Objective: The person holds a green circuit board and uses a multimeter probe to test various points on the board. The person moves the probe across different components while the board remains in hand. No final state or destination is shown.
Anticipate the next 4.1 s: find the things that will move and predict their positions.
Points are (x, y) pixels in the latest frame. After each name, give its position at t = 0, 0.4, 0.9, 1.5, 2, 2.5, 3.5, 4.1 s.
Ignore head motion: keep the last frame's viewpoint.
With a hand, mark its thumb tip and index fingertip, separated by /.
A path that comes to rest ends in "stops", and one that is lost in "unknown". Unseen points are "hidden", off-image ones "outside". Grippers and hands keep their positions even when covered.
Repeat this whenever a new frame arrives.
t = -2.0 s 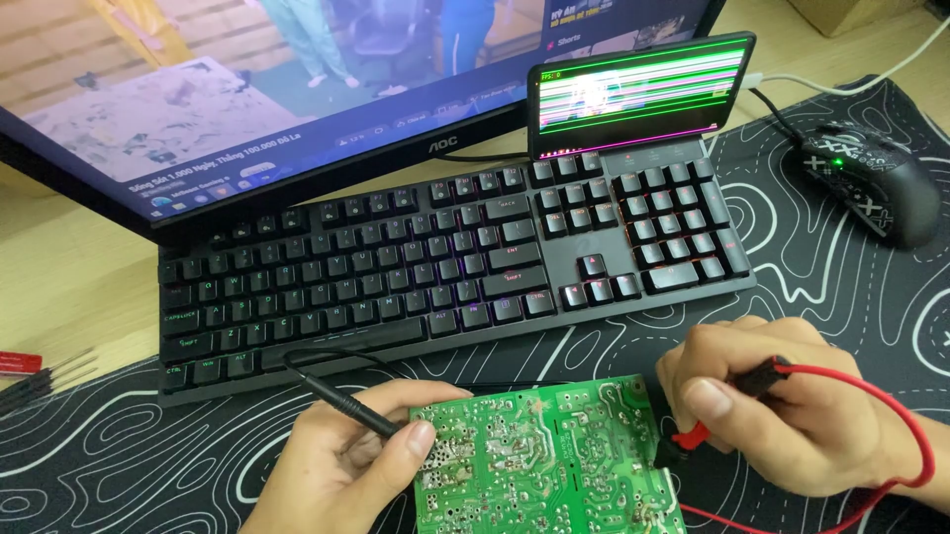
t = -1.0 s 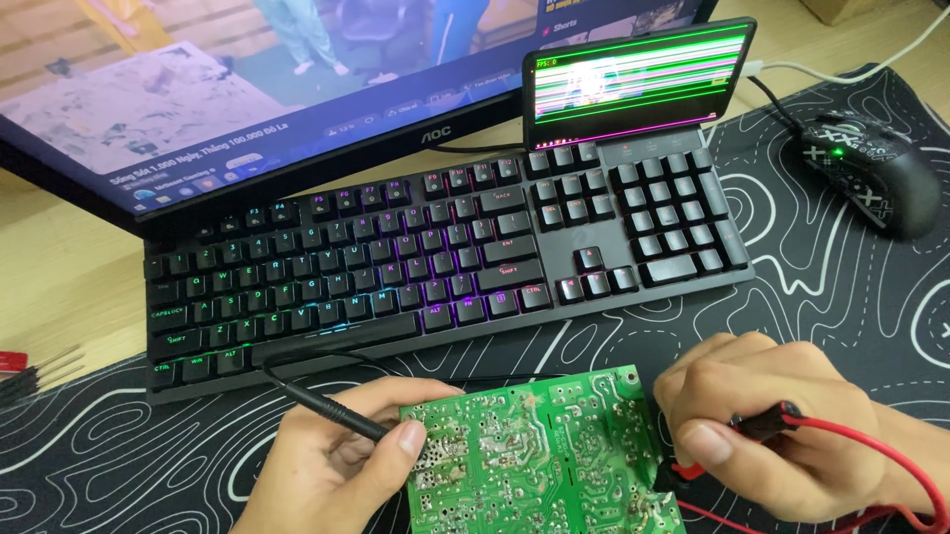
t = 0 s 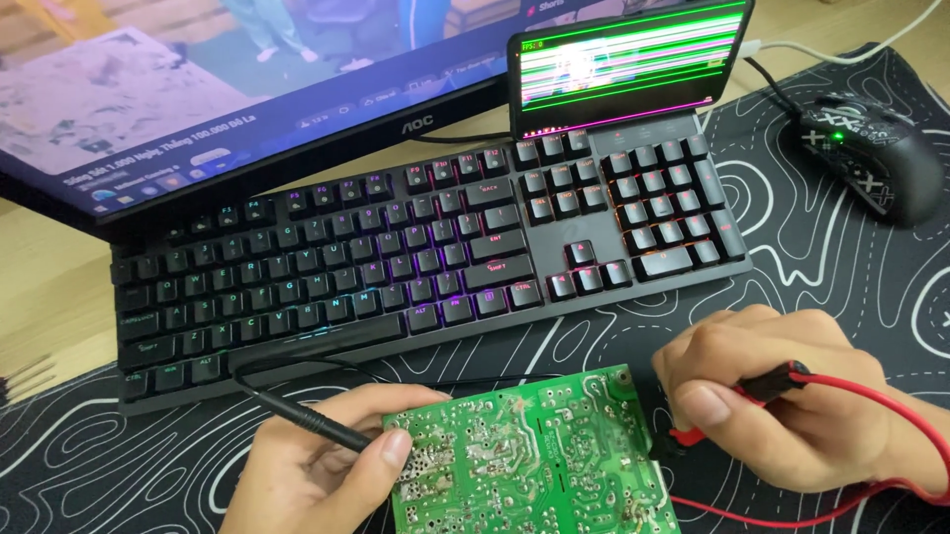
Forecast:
green circuit board: (527, 473) (526, 468) (520, 465) (501, 477) (504, 458) (502, 456) (512, 457) (516, 459)
black multimeter probe: (325, 427) (322, 422) (316, 412) (311, 390) (298, 394) (298, 394) (310, 389) (316, 384)
red multimeter probe with black tape: (730, 403) (716, 421) (716, 432) (692, 521) (681, 489) (686, 532) (669, 435) (665, 427)
left hand: (409, 436)/(447, 408) (407, 432)/(444, 404) (398, 420)/(437, 401) (382, 399)/(420, 386) (373, 397)/(411, 378) (375, 396)/(412, 381) (389, 399)/(420, 378) (391, 395)/(425, 377)
right hand: (689, 387)/(706, 427) (677, 398)/(685, 442) (674, 418)/(686, 454) outside (659, 506)/(634, 505) outside (636, 492)/(631, 459) (637, 463)/(623, 455)

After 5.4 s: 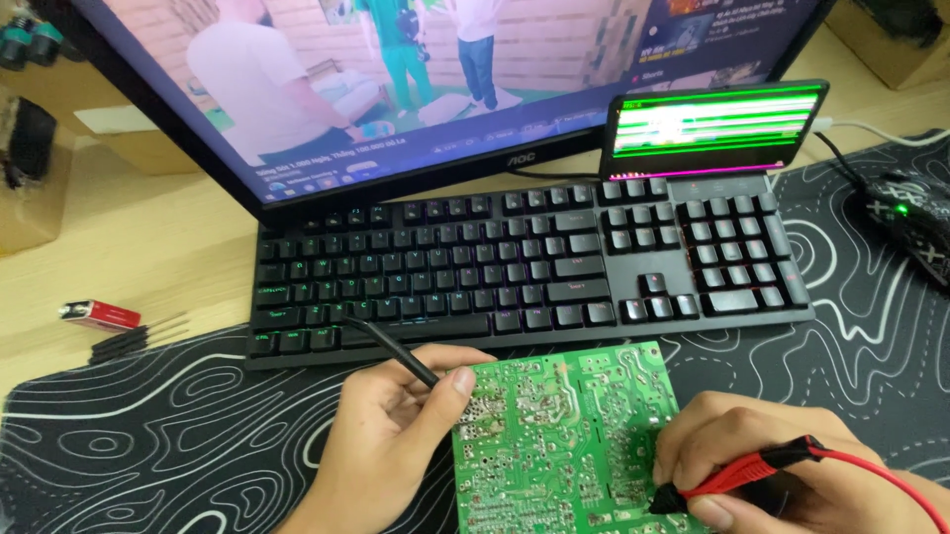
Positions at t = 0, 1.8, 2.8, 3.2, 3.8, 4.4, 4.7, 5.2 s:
green circuit board: (573, 452) (561, 439) (571, 436) (566, 433) (559, 428) (561, 421) stops
black multimeter probe: (407, 359) (408, 356) (401, 351) (402, 351) (401, 346) (403, 336) stops
red multimeter probe with black tape: (730, 476) hidden (732, 446) (720, 464) (645, 499) (704, 481) (708, 445) (710, 443)
left hand: (468, 377)/(496, 371) (468, 370)/(497, 368) (464, 368)/(490, 360) (463, 367)/(489, 359) (461, 363)/(488, 353) stops
right hand: (700, 502)/(680, 492) outside (689, 484)/(681, 470) (670, 493)/(662, 481) (645, 523)/(638, 509) (648, 503)/(636, 488) (671, 483)/(652, 469) (676, 480)/(655, 468)

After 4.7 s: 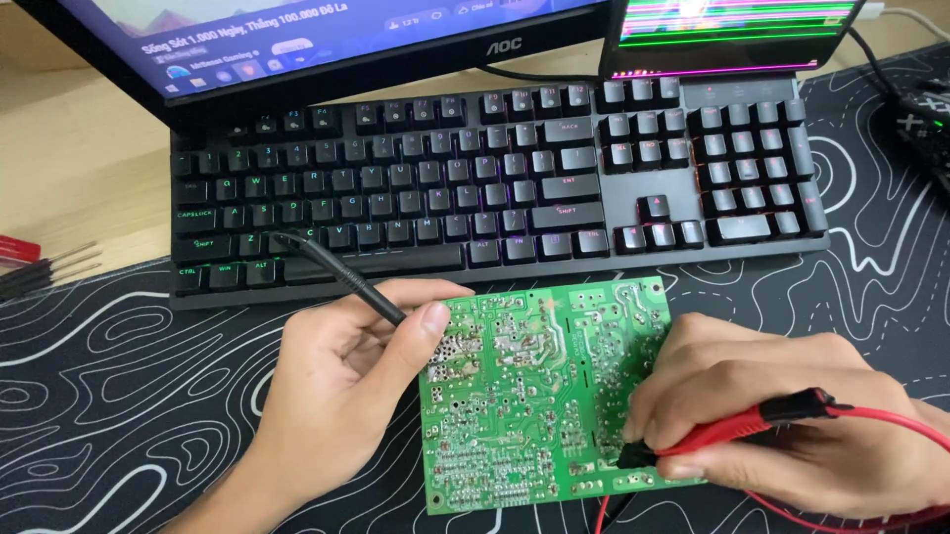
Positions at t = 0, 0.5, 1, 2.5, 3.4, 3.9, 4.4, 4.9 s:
green circuit board: (552, 393) (555, 395) (552, 399) (557, 392) (556, 385) (553, 389) (555, 388) (551, 372)
red multimeter probe with black tape: (721, 430) (724, 428) (668, 510) (704, 456) (698, 459) (694, 461) (677, 500) (674, 446)
right hand: (676, 472)/(653, 452) (682, 468)/(658, 452) (648, 518)/(637, 503) (657, 482)/(627, 465) (632, 503)/(682, 503) (641, 484)/(621, 458) (619, 507)/(608, 472) (617, 468)/(609, 446)

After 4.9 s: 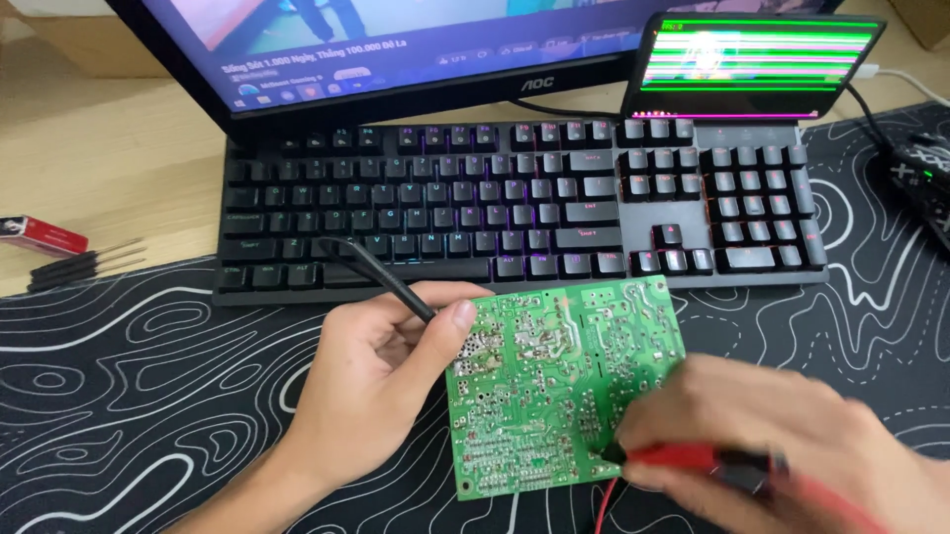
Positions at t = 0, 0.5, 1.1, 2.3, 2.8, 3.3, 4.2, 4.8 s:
red multimeter probe with black tape: (689, 458) (699, 455) (629, 509) (718, 444) (723, 467) (708, 506) stops
right hand: (634, 478)/(626, 457) (641, 476)/(637, 458) (611, 515)/(605, 497) (664, 458)/(663, 470) (661, 471)/(654, 482) (628, 490)/(656, 495) (649, 488)/(655, 499) (645, 484)/(650, 496)

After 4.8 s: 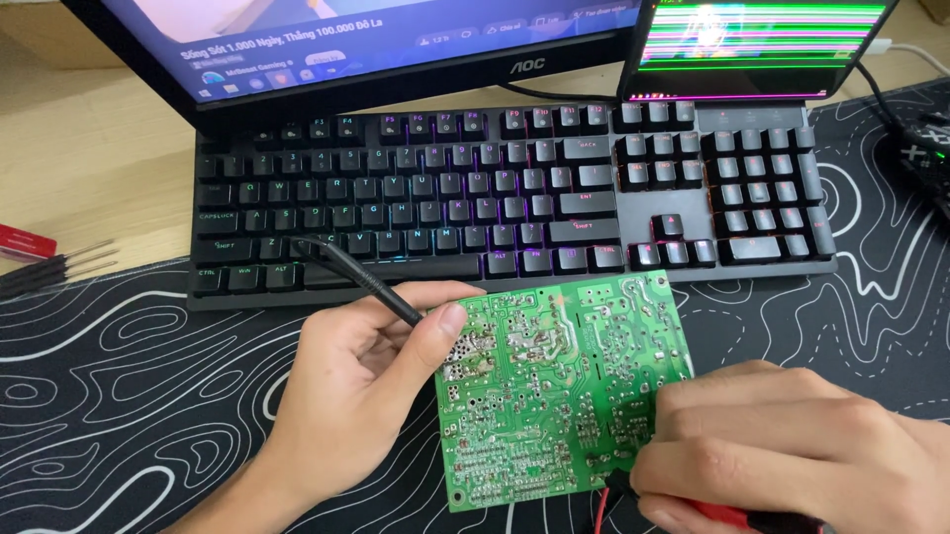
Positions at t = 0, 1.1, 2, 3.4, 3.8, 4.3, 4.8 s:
green circuit board: (566, 389) (563, 381) (566, 380) (562, 383) (562, 376) (581, 381) (572, 338)
black multimeter probe: (386, 295) (387, 287) (396, 282) (390, 286) (391, 282) (407, 274) (429, 260)
red multimeter probe with black tape: (711, 510) (695, 527) (682, 491) hidden (695, 487) (806, 415) (877, 325)
left hand: (456, 321)/(484, 305) (452, 313)/(481, 300) (460, 304)/(489, 296) (458, 314)/(487, 303) (452, 303)/(481, 297) (437, 294)/(478, 316) (444, 290)/(476, 365)
right hand: (641, 493)/(646, 504) (642, 533)/(630, 513) (648, 497)/(639, 492) (592, 519)/(617, 511) outside/(647, 506) (756, 472)/(736, 429) (754, 347)/(759, 307)

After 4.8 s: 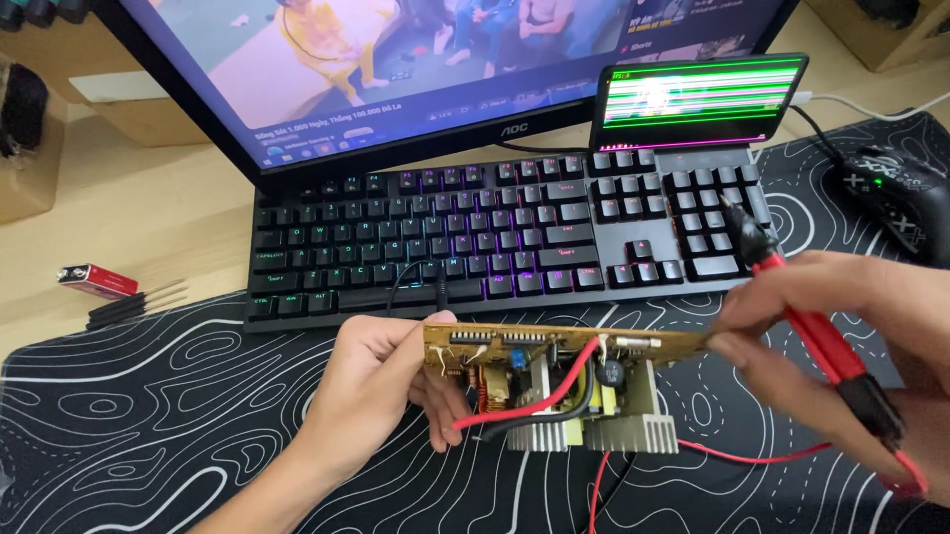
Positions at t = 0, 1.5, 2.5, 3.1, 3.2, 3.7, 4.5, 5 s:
green circuit board: (564, 353) (564, 422) (567, 400) (568, 427) (572, 437) (582, 406) stops
black multimeter probe: (441, 291) (430, 308) (448, 312) (445, 309) (442, 307) (459, 327) stops
red multimeter probe with black tape: (813, 329) (788, 511) (843, 343) (860, 426) (826, 455) (769, 416) (761, 455) (765, 469)
left hand: (454, 316)/(484, 383) (446, 337)/(481, 343) (447, 334)/(475, 394) (450, 341)/(475, 386) (451, 341)/(483, 373) (481, 369)/(498, 335) stops
right hand: (719, 354)/(718, 319) (706, 491)/(726, 467) (751, 419)/(811, 428) (741, 472)/(797, 491) (713, 494)/(764, 500) (747, 475)/(677, 420) (745, 471)/(708, 466) (728, 473)/(699, 474)

